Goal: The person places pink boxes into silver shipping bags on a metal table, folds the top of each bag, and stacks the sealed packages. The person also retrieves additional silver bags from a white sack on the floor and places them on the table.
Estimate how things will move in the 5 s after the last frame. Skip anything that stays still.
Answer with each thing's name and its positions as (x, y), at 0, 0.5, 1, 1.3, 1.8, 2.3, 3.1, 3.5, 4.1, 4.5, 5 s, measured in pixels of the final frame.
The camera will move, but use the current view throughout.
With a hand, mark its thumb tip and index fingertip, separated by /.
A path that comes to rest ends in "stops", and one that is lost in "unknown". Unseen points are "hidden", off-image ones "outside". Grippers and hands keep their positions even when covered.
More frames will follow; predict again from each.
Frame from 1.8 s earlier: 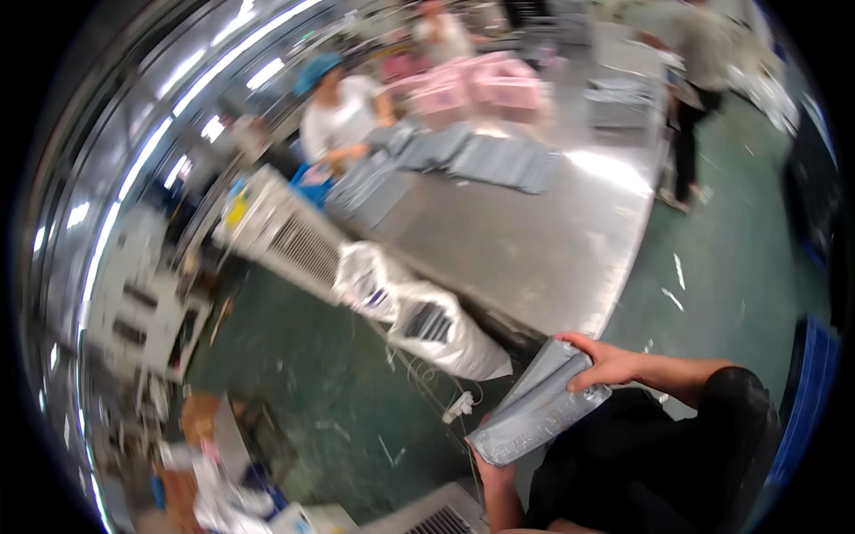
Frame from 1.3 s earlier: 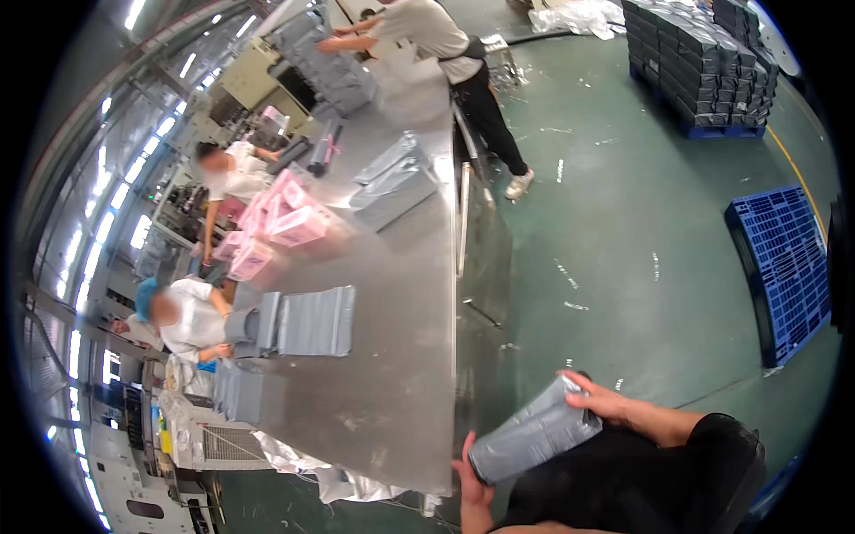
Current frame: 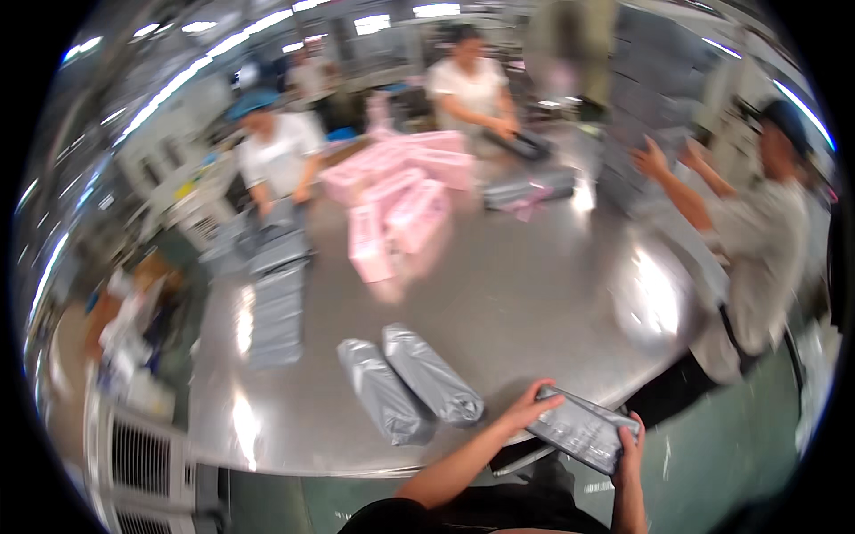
folded bundle of silver bags: (583, 430) (550, 385) (529, 391) (574, 406) (619, 372) (611, 360) (605, 330) (593, 335) (613, 329) (607, 342) (621, 336)
left hand: (561, 398)/(555, 381) (512, 374)/(483, 371) (494, 392)/(458, 382) (557, 412)/(538, 391) (612, 397)/(607, 373) (599, 374)/(597, 366) (499, 514)/(495, 515) (587, 388)/(568, 368) (614, 358)/(604, 355) (583, 358)/(578, 350) (555, 359)/(567, 346)
right hand: (623, 430)/(634, 413) (580, 369)/(580, 348) (552, 375)/(561, 350) (592, 395)/(590, 372) (624, 382)/(617, 359) (628, 359)/(613, 335) (639, 310)/(632, 309) (632, 319)/(617, 326) (624, 374)/(603, 327) (617, 336)/(600, 338) (637, 334)/(619, 320)

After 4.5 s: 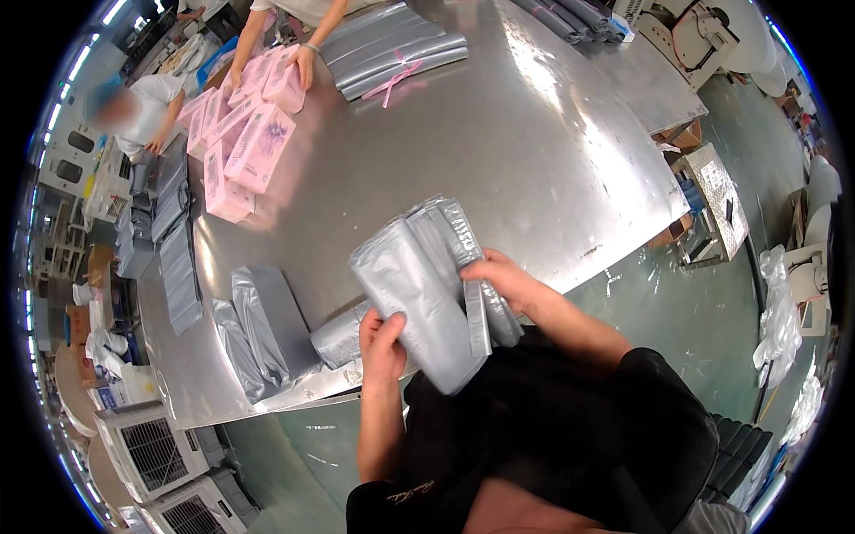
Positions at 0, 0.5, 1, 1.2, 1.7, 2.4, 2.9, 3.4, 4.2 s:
folded bundle of silver bags: (430, 291) (435, 295) (513, 246) (532, 250) (455, 219) (435, 216) (433, 211) (435, 215) (424, 211)
folded bundle of silver bags: (342, 335) (342, 335) (342, 335) (342, 335) (342, 335) (342, 335) (342, 335) (374, 316) (432, 332)
left hand: (394, 315)/(399, 296) (371, 308)/(393, 285) (377, 287)/(432, 260) (442, 284)/(468, 272) (352, 224)/(349, 207) (394, 165)/(384, 152) (383, 199)/(365, 177) (368, 355)/(345, 312) (417, 382)/(405, 334)
right hand: (461, 271)/(446, 265) (453, 299)/(433, 270) (546, 237)/(518, 178) (565, 225)/(541, 167) (555, 214)/(547, 198) (463, 261)/(460, 262) (473, 276)/(470, 250) (429, 275)/(418, 252) (533, 230)/(537, 228)

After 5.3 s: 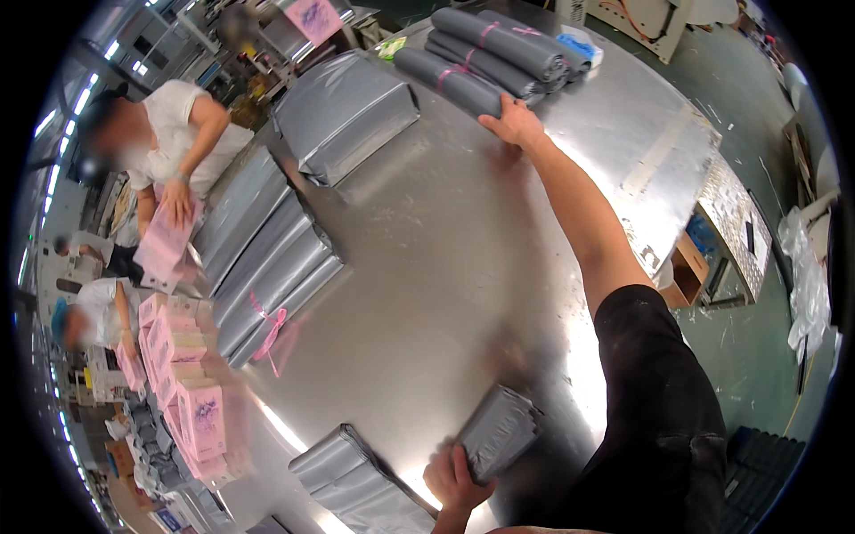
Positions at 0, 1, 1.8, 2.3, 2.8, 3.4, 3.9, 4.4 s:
folded bundle of silver bags: (497, 434) (501, 417) (492, 441) (496, 448) (504, 429) (500, 416) (507, 417) (502, 408)
roll of silver bags tied with pink ribbon: (452, 83) (587, 211) (336, 387) (336, 387) (336, 387) (336, 387) (336, 387) (306, 400)
roll of silver bags tied with pink ribbon: (497, 41) (497, 41) (497, 41) (491, 51) (617, 114) (384, 155) (269, 364) (281, 358)
left hand: (492, 470)/(458, 448) (492, 465)/(460, 442) (486, 467)/(452, 452) (465, 454)/(453, 447) (491, 473)/(462, 449) (493, 467)/(461, 444) (495, 468)/(462, 443) (496, 456)/(465, 435)
right hand: (484, 117)/(508, 94) (603, 94)/(623, 75) (480, 130)/(482, 114) (517, 75)/(532, 47) (681, 114)/(690, 93) outside (341, 355)/(303, 336) (365, 466)/(324, 466)

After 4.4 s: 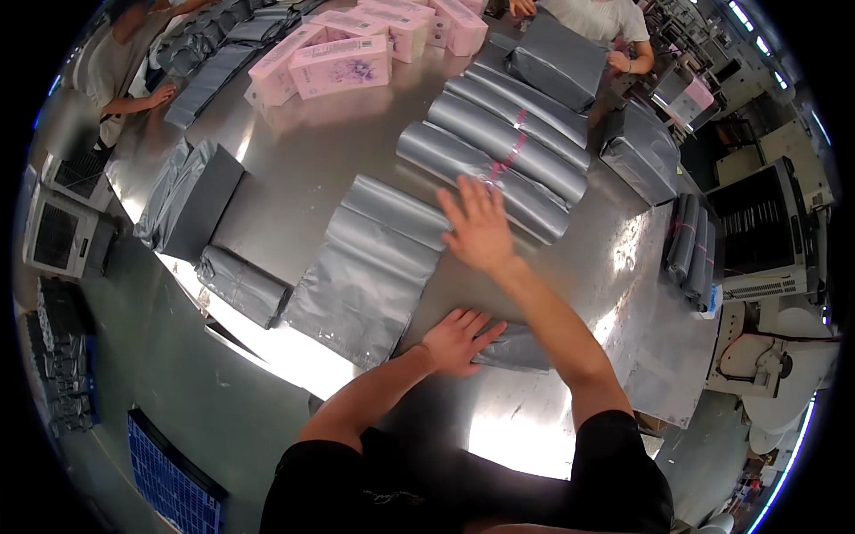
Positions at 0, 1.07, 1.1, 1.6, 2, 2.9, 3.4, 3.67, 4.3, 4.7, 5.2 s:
folded bundle of silver bags: (367, 271) (397, 282) (392, 282) (351, 313) (351, 313) (351, 313) (351, 313) (351, 313) (351, 313) (351, 313) hidden
folded bundle of silver bags: (508, 346) (351, 406) (353, 405) (337, 389) (340, 353) (376, 398) (394, 401) (451, 261) (436, 238) (438, 225) (413, 262)
left hand: (477, 363)/(502, 327) (303, 413)/(327, 380) (302, 409)/(327, 377) (293, 375)/(308, 326) (329, 376)/(335, 355) (304, 322)/(353, 339) (332, 342)/(354, 333) (384, 133)/(413, 117) (431, 168)/(440, 155) (383, 275)/(390, 257) (319, 338)/(327, 336)
right hand: (429, 252)/(419, 213) (345, 271)/(352, 252) (342, 269)/(350, 248) (340, 430)/(357, 378) (333, 402)/(363, 347) (364, 439)/(367, 407) (410, 479)/(421, 448) (480, 409)/(498, 374) (425, 281)/(425, 277) (442, 238)/(439, 240) (385, 318)/(389, 313)

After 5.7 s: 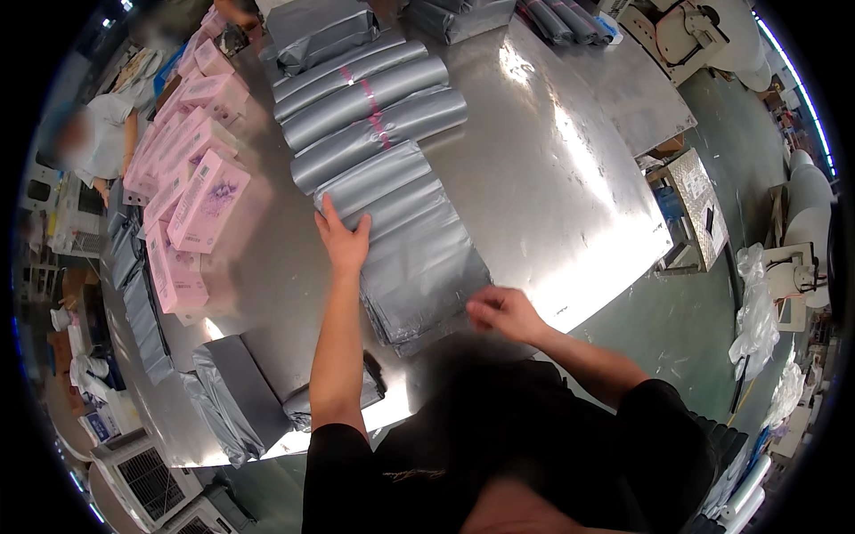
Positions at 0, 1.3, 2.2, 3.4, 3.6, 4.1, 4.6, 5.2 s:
folded bundle of silver bags: (334, 392) (322, 402) (338, 391) (419, 367) (426, 368) (495, 365) (452, 300) (416, 247)
left hand: (359, 218)/(323, 197) (351, 425)/(351, 413) (292, 391)/(301, 370) (359, 379)/(364, 353) (361, 358)/(383, 332) (441, 371)/(441, 331) (347, 272)/(337, 245) (384, 177)/(378, 154)
right hand: (469, 308)/(468, 299) (368, 410)/(320, 384) (589, 359)/(582, 337) (448, 362)/(431, 349) (453, 369)/(441, 357) (542, 384)/(487, 357) (557, 319)/(538, 294) (444, 314)/(432, 324)

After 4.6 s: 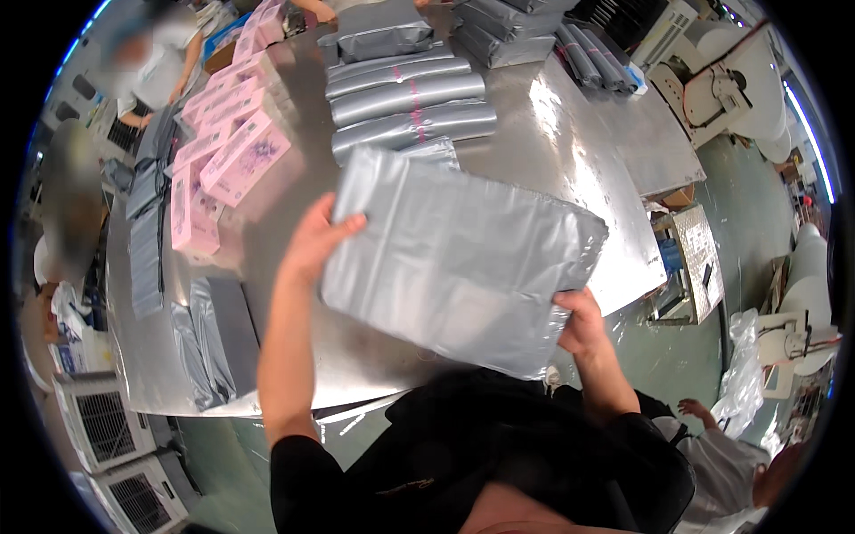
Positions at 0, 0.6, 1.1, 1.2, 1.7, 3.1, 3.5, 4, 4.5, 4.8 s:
folded bundle of silver bags: (461, 260) (431, 228) (421, 214) (418, 216) (407, 202) (419, 206) stops
pink floral tissue box: (246, 158) (246, 158) (246, 158) (246, 158) (246, 158) (260, 187) (390, 207) (483, 316) (450, 340) (449, 333)
left hand: (372, 221)/(365, 201) (414, 165)/(412, 144) (427, 274)/(422, 243) (418, 290)/(410, 266) (434, 281)/(421, 243) (440, 287)/(423, 253) (435, 284)/(419, 251) (405, 291)/(403, 278) (388, 273)/(387, 270) (392, 281)/(391, 277)
right hand: (552, 298)/(537, 275) (444, 296)/(430, 306) (447, 256)/(443, 224) (444, 265)/(440, 232) (414, 214)/(411, 178) (286, 188)/(252, 165) (443, 234)/(435, 170) (502, 343)/(504, 305) (482, 336)/(483, 308) (474, 265)/(474, 256)

